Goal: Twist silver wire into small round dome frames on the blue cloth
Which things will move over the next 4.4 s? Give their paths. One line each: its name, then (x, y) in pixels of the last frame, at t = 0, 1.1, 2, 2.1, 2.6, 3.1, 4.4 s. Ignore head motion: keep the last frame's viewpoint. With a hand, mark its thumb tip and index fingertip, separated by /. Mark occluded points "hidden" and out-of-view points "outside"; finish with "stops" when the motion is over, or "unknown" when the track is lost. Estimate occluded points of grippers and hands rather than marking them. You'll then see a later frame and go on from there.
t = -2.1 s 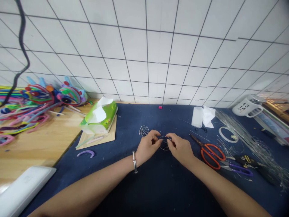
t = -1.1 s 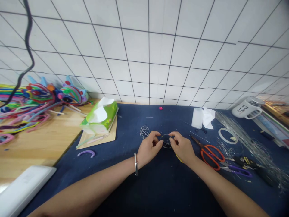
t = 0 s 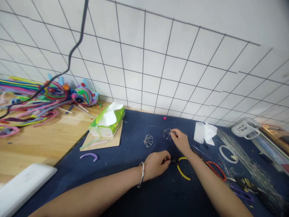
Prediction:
round silver wire dome frame: (168, 134) (167, 135) (165, 138) (166, 139) (168, 139) (169, 143) (173, 139)
left hand: (168, 162)/(171, 161) (169, 163)/(171, 162) (166, 158)/(169, 154) (165, 156)/(167, 149) (165, 154)/(166, 143) (164, 150)/(165, 144) (166, 152)/(167, 145)
right hand: (173, 134)/(171, 133) (171, 131)/(169, 131) (173, 140)/(170, 135) (174, 141)/(171, 135) (178, 138)/(175, 138) (173, 140)/(171, 139) (178, 136)/(177, 136)

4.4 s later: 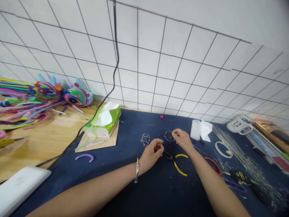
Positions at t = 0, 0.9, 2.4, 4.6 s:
round silver wire dome frame: (169, 136) (162, 137) stops
left hand: (163, 150)/(164, 143) (165, 159)/(169, 158) (166, 161)/(169, 159) (171, 176)/(172, 178)
right hand: (174, 134)/(173, 134) (174, 133)/(176, 139) (177, 134)/(179, 138) (240, 151)/(240, 149)

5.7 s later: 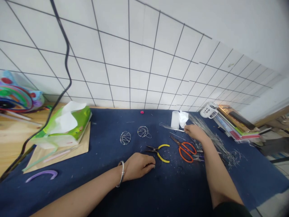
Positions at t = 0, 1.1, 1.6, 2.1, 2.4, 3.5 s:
bunch of straight silver wires: hidden (172, 123) (169, 125) (150, 139) (149, 137) (148, 141)
left hand: (153, 166)/(154, 166) (152, 168)/(155, 168) (151, 164)/(153, 165) (147, 172)/(149, 173) (141, 175)/(143, 174) (70, 149)/(72, 147)

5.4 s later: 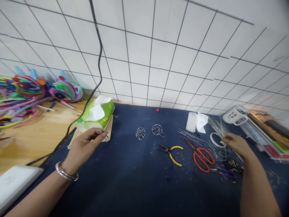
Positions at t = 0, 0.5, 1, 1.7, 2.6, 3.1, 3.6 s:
short pale pink tube: (107, 133) (109, 140) (117, 146) (126, 159) (133, 151) (129, 155) (131, 152)
short pale pink tube: (107, 136) (111, 142) (118, 148) (128, 167) (103, 132) (96, 138) (96, 138)
left hand: (107, 135)/(107, 135) (111, 137)/(110, 138) (118, 142)/(118, 144) (127, 155)/(129, 143) (103, 133)/(107, 130) (129, 160)/(132, 160) (128, 160)/(131, 161)

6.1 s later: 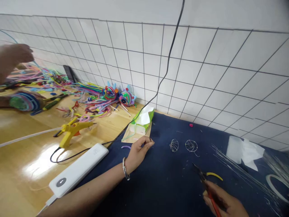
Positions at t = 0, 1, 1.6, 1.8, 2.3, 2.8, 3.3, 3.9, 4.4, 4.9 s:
red-handled scissors: hidden (229, 203) outside outside outside outside stops
short pale pink tube: (151, 140) (197, 181) (246, 212) outside outside (195, 191) (174, 164) (178, 180) (178, 176) (173, 163)
left hand: (153, 145)/(153, 147) (197, 187)/(201, 190) (240, 215)/outside outside outside (193, 197)/(194, 198) (177, 165)/(177, 165) (181, 178)/(181, 182) (180, 176)/(181, 181) (172, 165)/(173, 166)

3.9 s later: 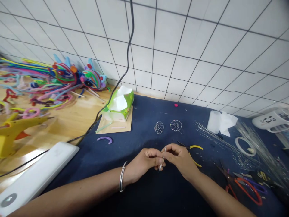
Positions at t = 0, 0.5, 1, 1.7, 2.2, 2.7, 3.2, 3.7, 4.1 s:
short pale pink tube: (162, 163) (162, 158) (156, 147) (139, 131) (136, 125) (132, 123) (141, 132) (138, 134) (137, 135)
single thin silver wire: (164, 151) (166, 149) (162, 147) (148, 136) (142, 132) (140, 128) hidden hidden hidden
left hand: (165, 160)/(165, 163) (164, 158)/(165, 161) (155, 149)/(157, 149) (140, 134)/(141, 135) (138, 130)/(136, 132) (135, 128)/(134, 130) (141, 137)/(141, 137) stops
right hand: (164, 153)/(164, 153) (167, 152)/(166, 155) (168, 152)/(166, 150) (164, 156)/(160, 158) (149, 137)/(149, 139) (148, 129)/(146, 131) (146, 133)/(143, 135) (141, 133)/(137, 134) (140, 135)/(137, 137)

